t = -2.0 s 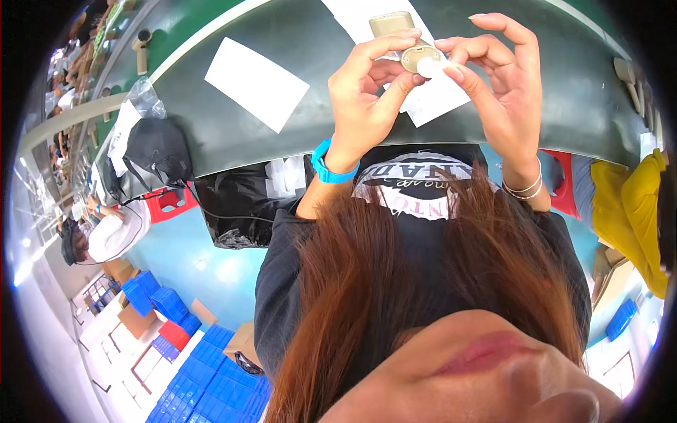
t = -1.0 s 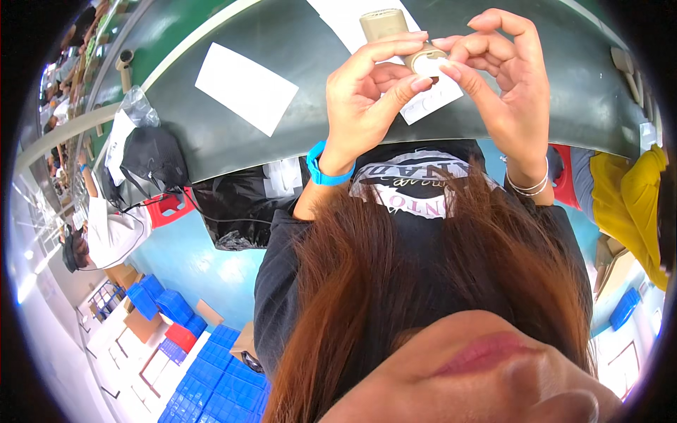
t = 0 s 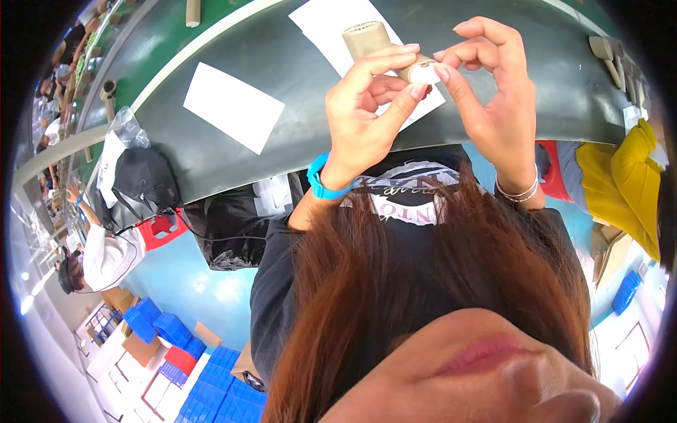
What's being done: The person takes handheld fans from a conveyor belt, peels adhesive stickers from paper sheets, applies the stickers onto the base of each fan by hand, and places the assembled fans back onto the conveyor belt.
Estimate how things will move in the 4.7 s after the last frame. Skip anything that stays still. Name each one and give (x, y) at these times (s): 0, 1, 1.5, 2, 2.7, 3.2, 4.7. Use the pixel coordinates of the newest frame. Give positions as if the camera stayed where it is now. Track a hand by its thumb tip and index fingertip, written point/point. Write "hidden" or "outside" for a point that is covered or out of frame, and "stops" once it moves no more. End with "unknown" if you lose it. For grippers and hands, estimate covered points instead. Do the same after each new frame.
beige handheld fan: (383, 51) outside outside hidden hidden hidden hidden
beige handheld fan: hidden outside outside outside (353, 57) (327, 66) (361, 34)
white oval sticker: (424, 74) outside outside hidden hidden hidden hidden
left hand: (418, 88)/(412, 57) (333, 31)/(331, 13) (341, 36)/(345, 28) (198, 255)/(170, 226) outside (337, 25)/(341, 23) (385, 56)/(373, 24)
right hand: (440, 68)/(458, 25) outside outside outside (385, 51)/(365, 23) (396, 6)/outside (445, 46)/(462, 5)

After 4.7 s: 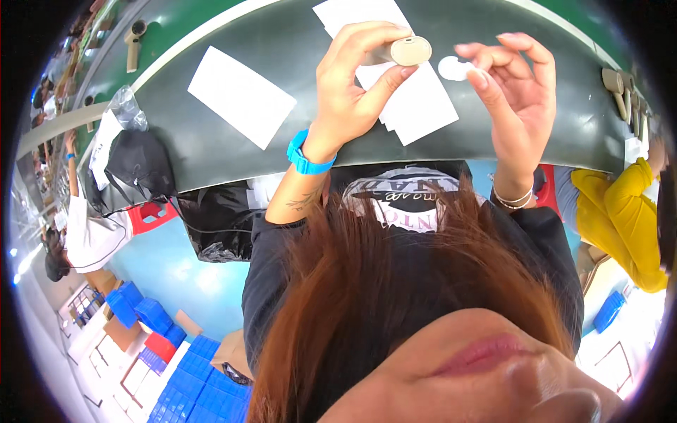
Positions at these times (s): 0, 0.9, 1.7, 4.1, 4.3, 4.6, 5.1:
beige handheld fan: (400, 50) (392, 59) (391, 60) outside hidden hidden hidden
beige handheld fan: hidden hidden hidden outside (369, 34) (329, 74) (331, 74)
white oval sticker: (454, 69) (421, 85) (420, 89) hidden hidden hidden hidden
left hand: (413, 72)/(409, 39) (415, 105)/(414, 61) (410, 100)/(413, 65) (356, 34)/(310, 7) (398, 52)/(362, 6) (334, 47)/(338, 43) (332, 46)/(341, 45)
right hand: (476, 74)/(500, 37) (444, 87)/(466, 48) (443, 88)/(466, 53) outside (394, 12)/outside (390, 76)/(390, 65) (378, 80)/(380, 68)

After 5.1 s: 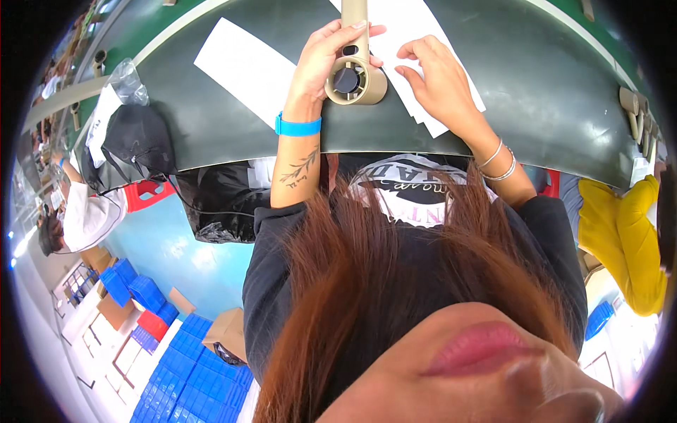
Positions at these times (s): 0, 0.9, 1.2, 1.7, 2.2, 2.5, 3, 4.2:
beige handheld fan: (354, 55) (400, 40) (408, 61) (411, 66) (414, 64) (414, 66) (418, 66) outside
white oval sticker: hidden (476, 77) (448, 90) (444, 100) (445, 98) (447, 100) (449, 103) outside
left hand: (359, 25)/(367, 26) (407, 56)/outside (420, 92)/(423, 59) (428, 105)/(438, 69) (433, 109)/(437, 67) (436, 110)/(439, 70) (439, 113)/(439, 72) outside
right hand: (403, 67)/(407, 54) (487, 83)/(505, 57) (472, 95)/(495, 58) (469, 102)/(491, 69) (462, 99)/(502, 70) (461, 102)/(502, 72) (467, 106)/(500, 73) outside

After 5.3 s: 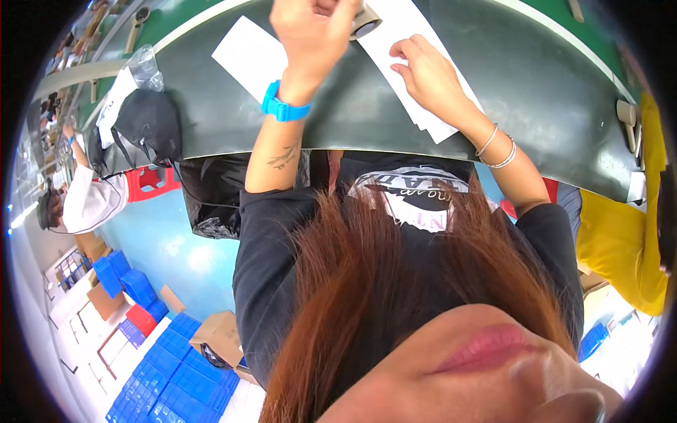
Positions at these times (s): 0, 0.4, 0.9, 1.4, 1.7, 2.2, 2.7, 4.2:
beige handheld fan: (360, 19) (357, 17) (346, 24) (378, 36) (406, 36) (431, 48) (430, 43) (433, 49)
white oval sticker: hidden hidden hidden (456, 64) (465, 65) (478, 80) (470, 74) (471, 82)
left hand: outside (340, 1)/outside (372, 24)/outside (387, 43)/(386, 18) (396, 56)/(404, 26) (448, 91)/(456, 55) (444, 85)/(450, 50) (447, 89)/(448, 60)
right hand: (397, 62)/(398, 53) (398, 64)/(400, 55) (412, 55)/(415, 52) (464, 72)/(470, 63) (472, 70)/(481, 53) (482, 89)/(503, 56) (477, 84)/(498, 53) (471, 84)/(494, 55)

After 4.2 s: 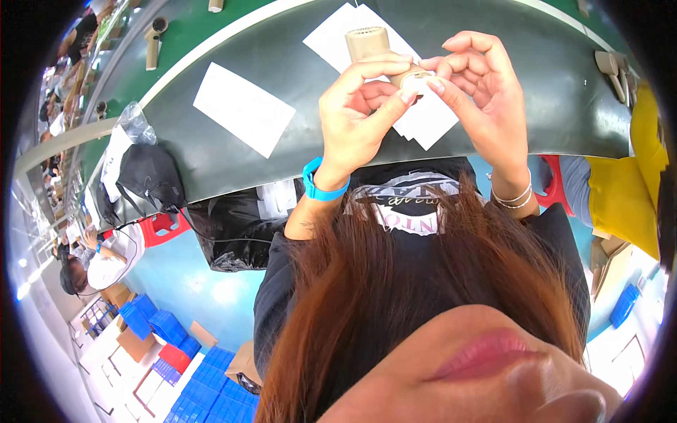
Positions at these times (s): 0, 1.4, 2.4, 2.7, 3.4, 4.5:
beige handheld fan: (383, 57) outside hidden hidden hidden hidden
beige handheld fan: hidden (139, 20) (139, 20) (139, 20) (189, 20) (236, 65)
beige handheld fan: hidden hidden hidden outside outside (540, 37)
white oval sticker: (417, 85) outside hidden hidden hidden hidden
right hand: (430, 82)/(446, 44) outside outside outside (505, 50)/(503, 37) unknown

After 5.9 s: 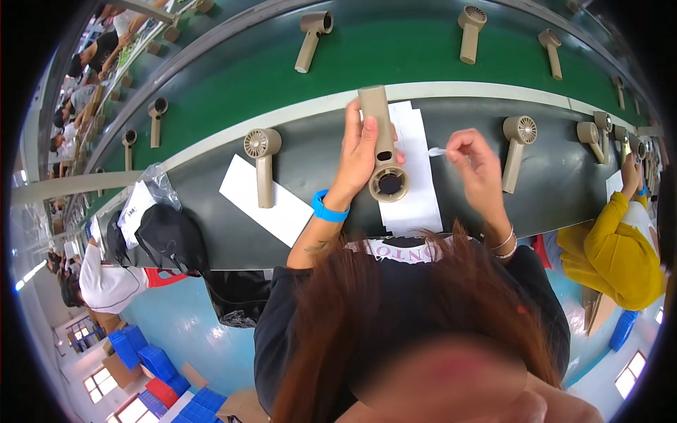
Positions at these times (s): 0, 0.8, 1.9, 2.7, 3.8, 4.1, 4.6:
beige handheld fan: (382, 146) (381, 142) (381, 141) (383, 140) (381, 145) (379, 142) (386, 48)
white oval sticker: (436, 152) (402, 166) (403, 165) (406, 167) (408, 166) (396, 164) (395, 76)
left hand: (377, 118)/(375, 103) (396, 176)/(396, 142) (397, 175)/(399, 144) (396, 173)/(404, 148) (397, 171)/(405, 154) (388, 163)/(392, 148) (364, 84)/(354, 64)
right hand: (446, 154)/(450, 149) (416, 166)/(425, 140) (416, 162)/(426, 141) (417, 165)/(431, 139) (423, 164)/(436, 140) (412, 156)/(404, 129) (403, 69)/(380, 50)

